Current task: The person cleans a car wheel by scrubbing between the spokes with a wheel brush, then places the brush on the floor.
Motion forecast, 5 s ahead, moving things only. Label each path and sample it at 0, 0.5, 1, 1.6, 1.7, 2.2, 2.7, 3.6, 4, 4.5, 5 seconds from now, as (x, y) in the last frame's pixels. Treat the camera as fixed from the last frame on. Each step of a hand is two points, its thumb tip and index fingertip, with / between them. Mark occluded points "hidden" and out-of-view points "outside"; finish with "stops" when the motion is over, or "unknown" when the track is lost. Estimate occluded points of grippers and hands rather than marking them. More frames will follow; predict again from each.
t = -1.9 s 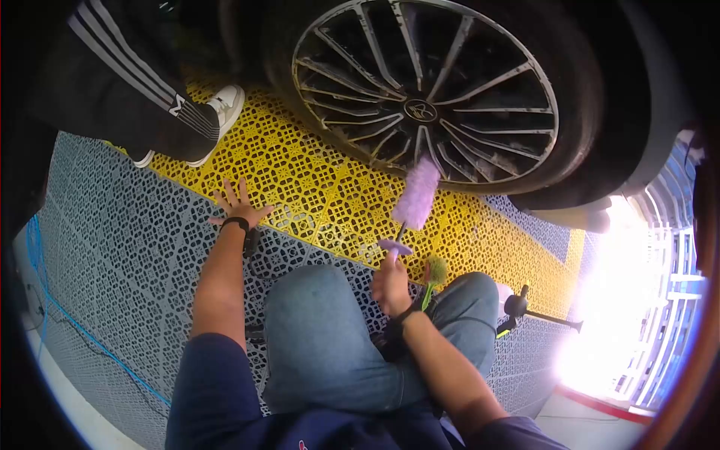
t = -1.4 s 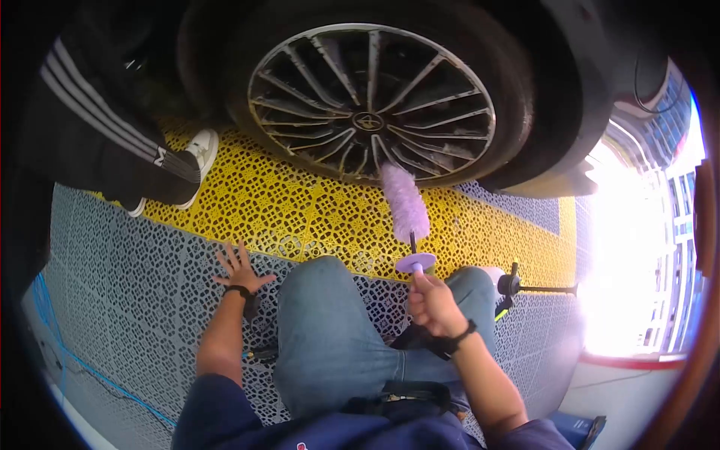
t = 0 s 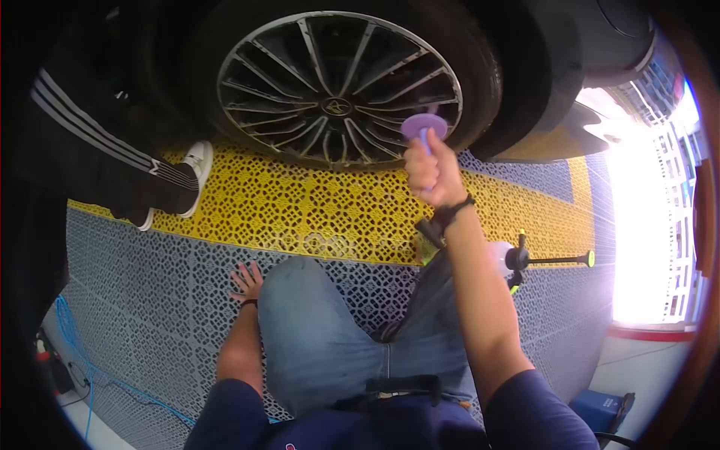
purple fluffy wheel brush: (425, 125) (430, 246) (415, 179) (408, 190) (414, 188) (400, 152) (434, 239) (431, 201) (440, 170) (425, 130) (421, 134)
left hand: (279, 288)/(253, 269) (267, 286)/(251, 262) (264, 292)/(251, 263) (263, 289)/(251, 260) (263, 292)/(251, 262) (250, 277)/(246, 254) (252, 286)/(248, 258) (258, 289)/(253, 261) (265, 295)/(249, 262) (260, 283)/(252, 263) (268, 278)/(250, 259)
right hand: (431, 129)/(427, 146) (437, 291)/(431, 318) (421, 205)/(419, 226) (416, 223)/(415, 246) (427, 223)/(423, 245) (398, 164)/(393, 182) (442, 297)/(438, 320) (437, 249)/(434, 273) (446, 211)/(444, 240) (425, 137)/(420, 158) (413, 149)/(415, 163)

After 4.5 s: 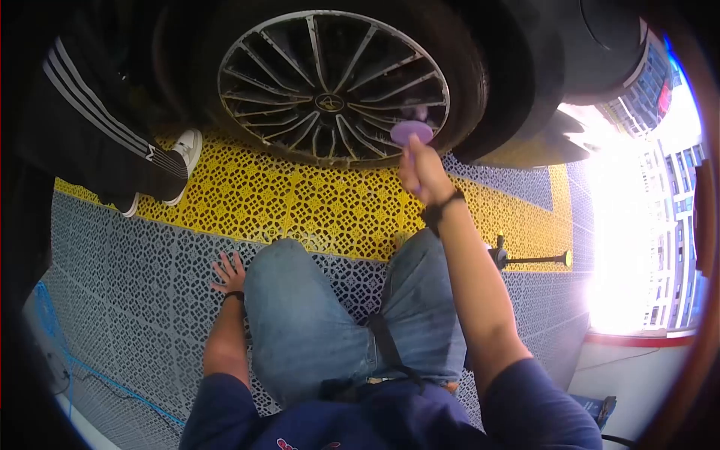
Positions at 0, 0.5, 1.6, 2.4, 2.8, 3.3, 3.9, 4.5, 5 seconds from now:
purple fluffy wheel brush: (413, 129) (409, 133) (423, 172) (413, 170) stops
left hand: (242, 275)/(235, 254) (250, 270)/(233, 251) (381, 210)/(380, 206) unknown
right hand: (413, 136)/(407, 155) (400, 147)/(401, 161) (422, 199)/(427, 194) unknown

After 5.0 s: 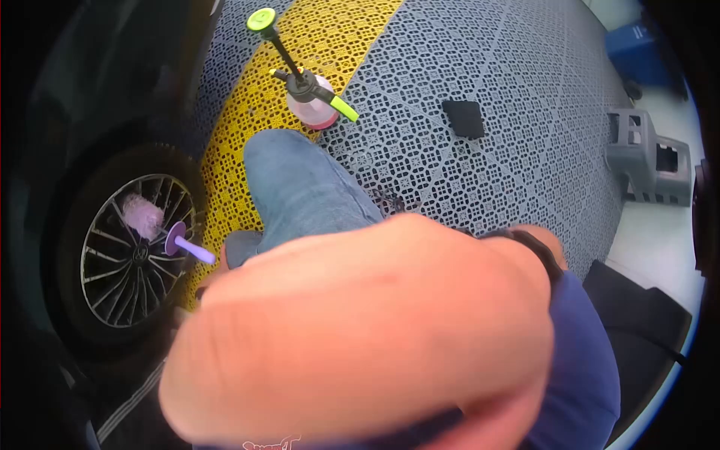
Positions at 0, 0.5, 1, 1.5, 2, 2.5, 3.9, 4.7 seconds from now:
purple fluffy wheel brush: (161, 228) (161, 228) (161, 228) (161, 228) (161, 228) (146, 232) (134, 257) (139, 263)
left hand: (244, 269)/(224, 245) (242, 272)/(224, 247) (244, 270)/(225, 245) (243, 271)/(226, 253) (208, 266)/(207, 259) (167, 232)/(172, 237) (152, 268)/(158, 272) (153, 275)/(162, 284)
right hand: (316, 414)/(251, 336) outside/(161, 430) (195, 199)/(191, 192) (213, 164)/(214, 161) (254, 211)/(251, 193) (252, 250)/(239, 228) (291, 233)/(264, 209) (290, 236)/(264, 209)

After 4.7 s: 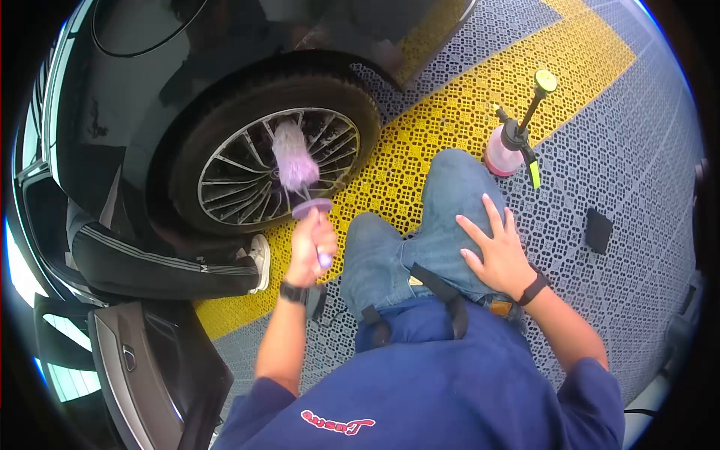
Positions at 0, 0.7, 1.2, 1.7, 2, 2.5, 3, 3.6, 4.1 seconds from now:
purple fluffy wheel brush: (303, 183) (298, 152) (293, 163) (291, 164) (289, 174) (284, 194) (279, 221) (282, 270) (240, 230)
left hand: (310, 203)/(314, 216) (307, 158)/(317, 168) (299, 173)/(308, 183) (303, 174)/(312, 185) (294, 180)/(300, 190) (283, 178)/(284, 191) (293, 255)/(306, 270) (308, 318)/(319, 331) (259, 261)/(268, 269)

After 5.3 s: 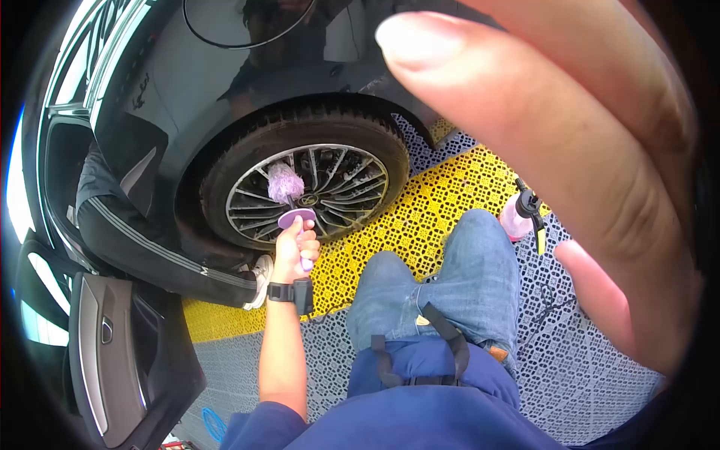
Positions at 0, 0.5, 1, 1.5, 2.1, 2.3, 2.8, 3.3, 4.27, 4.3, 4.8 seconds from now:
purple fluffy wheel brush: (290, 202) (304, 248) (328, 232) (327, 237) (316, 253) (309, 232) (329, 219) (322, 209) (333, 226) (333, 226) (324, 256)
left hand: (299, 217)/(309, 227) (323, 291)/(333, 304) (337, 272)/(346, 286) (333, 277)/(341, 290) (327, 299)/(336, 311) (317, 274)/(325, 285) (343, 237)/(351, 250) (335, 222)/(342, 238) (355, 254)/(360, 267) (355, 256)/(360, 270) (340, 286)/(343, 298)

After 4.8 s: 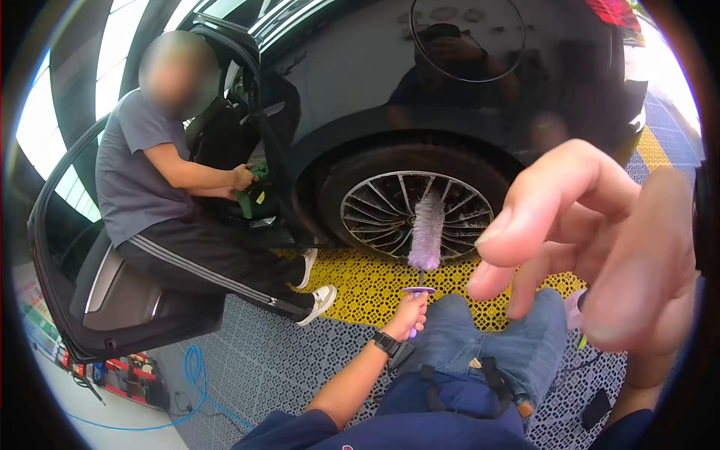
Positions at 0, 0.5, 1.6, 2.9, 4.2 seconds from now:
purple fluffy wheel brush: (424, 261) (452, 235) (448, 206) (444, 203) (435, 269)
left hand: (426, 292)/(424, 303) (458, 265)/(459, 276) (458, 219)/(462, 228) (452, 219)/(453, 232) (435, 302)/(435, 310)
right hand: (587, 288)/(583, 277) (579, 242)/(559, 246) (577, 239)/(559, 232) (565, 144)/(542, 107) (528, 322)/(501, 302)

